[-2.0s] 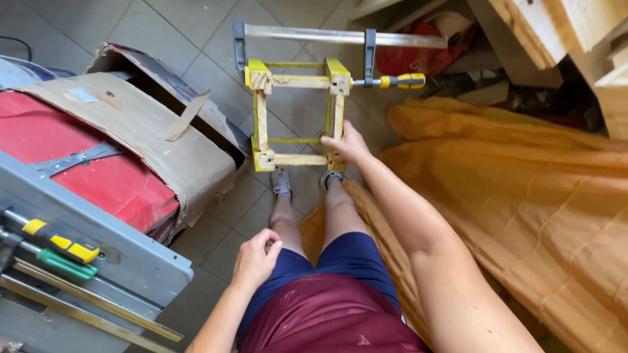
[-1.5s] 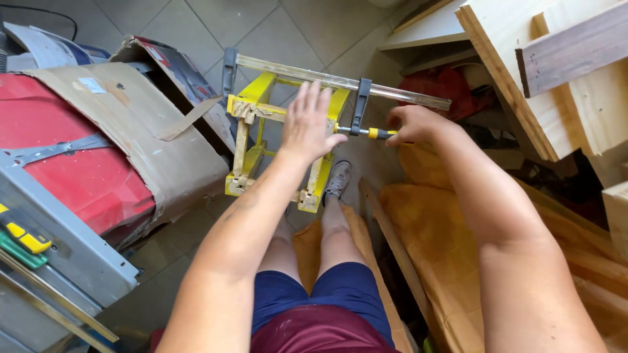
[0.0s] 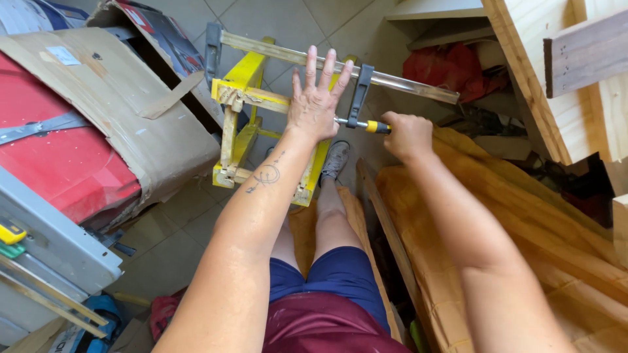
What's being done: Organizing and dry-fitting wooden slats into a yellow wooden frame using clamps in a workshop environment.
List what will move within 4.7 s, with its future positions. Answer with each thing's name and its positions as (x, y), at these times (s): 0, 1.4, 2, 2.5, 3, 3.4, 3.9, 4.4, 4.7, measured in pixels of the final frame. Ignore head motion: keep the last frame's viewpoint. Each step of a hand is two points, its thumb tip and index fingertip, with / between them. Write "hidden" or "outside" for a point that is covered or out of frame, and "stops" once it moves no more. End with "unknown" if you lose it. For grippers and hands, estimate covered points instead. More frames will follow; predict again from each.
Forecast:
long bar clamp with yellow and gray handle: (332, 71) (333, 72) (334, 78) (327, 68) (239, 169) (57, 246) outside (13, 214) outside
left hand: (331, 121)/(349, 65) (297, 69)/(285, 64) (295, 71)/(287, 69) (283, 52)/(283, 54) (117, 194)/(115, 208) outside outside outside outside
right hand: (392, 141)/(384, 126) (399, 132)/(402, 140) (404, 140)/(404, 138) (393, 150)/(396, 138) (390, 201)/(339, 215) (191, 314)/(189, 291) (174, 259)/(180, 255) (305, 193)/(321, 188) (294, 176)/(312, 171)

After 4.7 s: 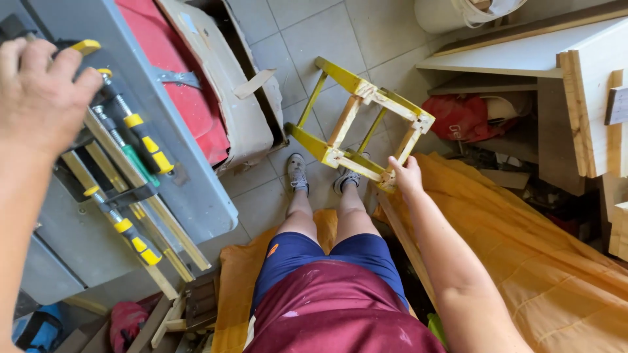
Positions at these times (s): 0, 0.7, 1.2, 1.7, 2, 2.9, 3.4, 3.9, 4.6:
yellow wooden stool frame: (365, 126) (366, 105) (353, 20) (344, 1) outside outside outside outside outside
left hand: (89, 81)/(94, 82) (342, 113)/(331, 106) (339, 42)/(325, 43) (321, 7)/(314, 19) (322, 1)/(315, 16) (322, 8)/(314, 22) outside outside (227, 86)/(230, 90)
right hand: (391, 158)/(399, 158) (397, 123)/(403, 115) (396, 18)/(397, 12) outside outside outside outside outside (370, 12)/outside

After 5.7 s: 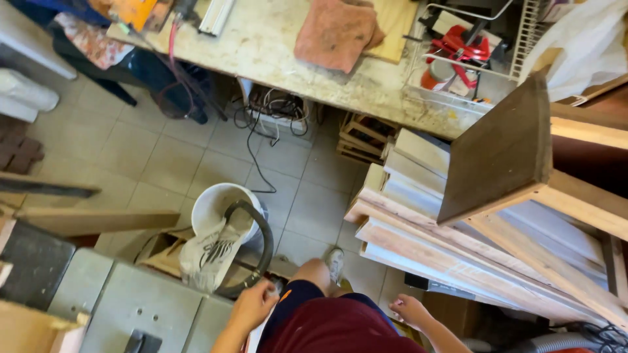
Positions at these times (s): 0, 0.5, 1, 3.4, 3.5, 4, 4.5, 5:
reddish-pink rag: (336, 32) (336, 32) (302, 14) hidden hidden hidden hidden hidden
square pine board: (391, 27) (391, 27) (391, 27) (427, 189) (439, 221) outside outside outside
left hand: (278, 297)/(274, 292) (344, 102)/(348, 60) (307, 25)/(307, 16) (383, 151)/(412, 148) (387, 180)/(419, 178) (427, 316)/(440, 313) outside outside/(369, 352)
right hand: (388, 306)/(391, 309) (391, 267)/(391, 270) (381, 210)/(383, 208) (420, 291)/(432, 285) (425, 327)/(439, 325) outside outside outside

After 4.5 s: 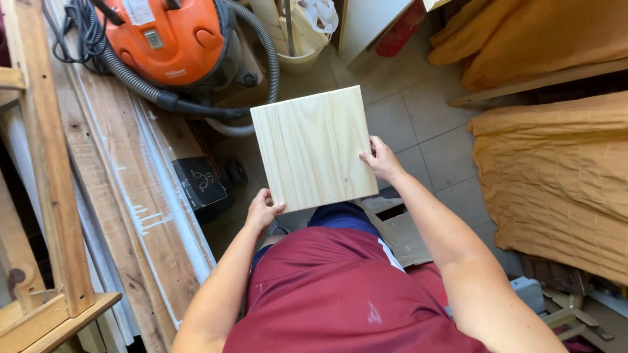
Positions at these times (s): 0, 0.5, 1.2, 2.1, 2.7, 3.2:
yellow wooden stool frame: (285, 163) (285, 163) (285, 163) (285, 163) (285, 163) (294, 177)
square pine board: (315, 149) (327, 142) (326, 140) (334, 135) (333, 145) (331, 134)
left hand: (285, 203)/(278, 194) (302, 200)/(289, 194) (305, 186)/(292, 181) (349, 188)/(342, 205) (350, 169)/(342, 182) (341, 154)/(338, 161)
right hand: (360, 153)/(362, 138) (369, 152)/(373, 137) (369, 168)/(378, 162) (390, 107)/(391, 88) (334, 104)/(328, 76) (322, 106)/(326, 105)

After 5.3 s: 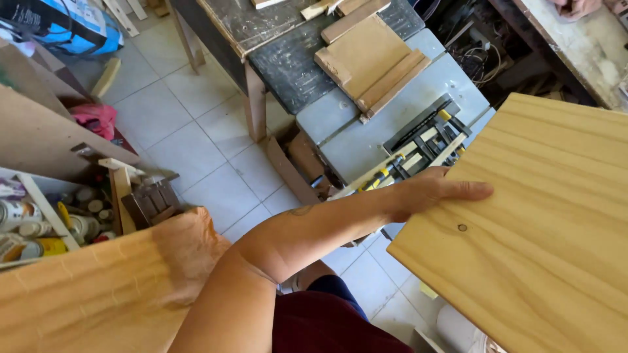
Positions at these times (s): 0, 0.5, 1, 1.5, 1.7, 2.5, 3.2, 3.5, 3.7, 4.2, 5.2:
yellow wooden stool frame: hidden hidden (382, 125) (398, 25) (395, 2) outside stops
square pine board: (535, 226) (441, 80) (416, 46) (381, 16) outside outside outside outside outside outside outside
left hand: (501, 195)/(486, 199) (401, 37)/(395, 61) outside/(355, 22) outside/(335, 24) outside outside outside outside outside outside outside

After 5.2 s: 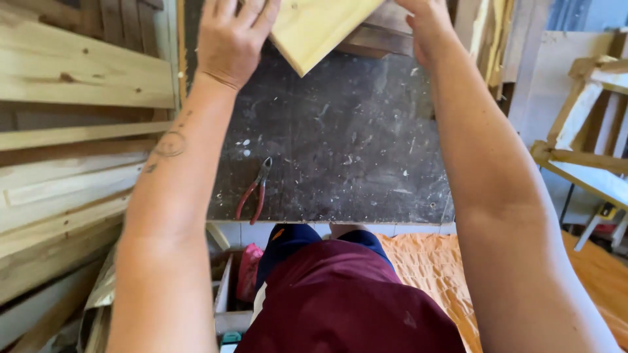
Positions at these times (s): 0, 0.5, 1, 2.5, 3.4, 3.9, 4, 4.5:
yellow wooden stool frame: (591, 137) (591, 137) (591, 137) outside outside (452, 220) (431, 218) (424, 232)
square pine board: (314, 15) (333, 86) (358, 159) (346, 156) stops
right hand: outside (469, 146)/(457, 90) (398, 179)/(425, 158) outside/(602, 171) outside (539, 274)/(617, 275) (520, 274)/(609, 282) (501, 283)/(587, 298)

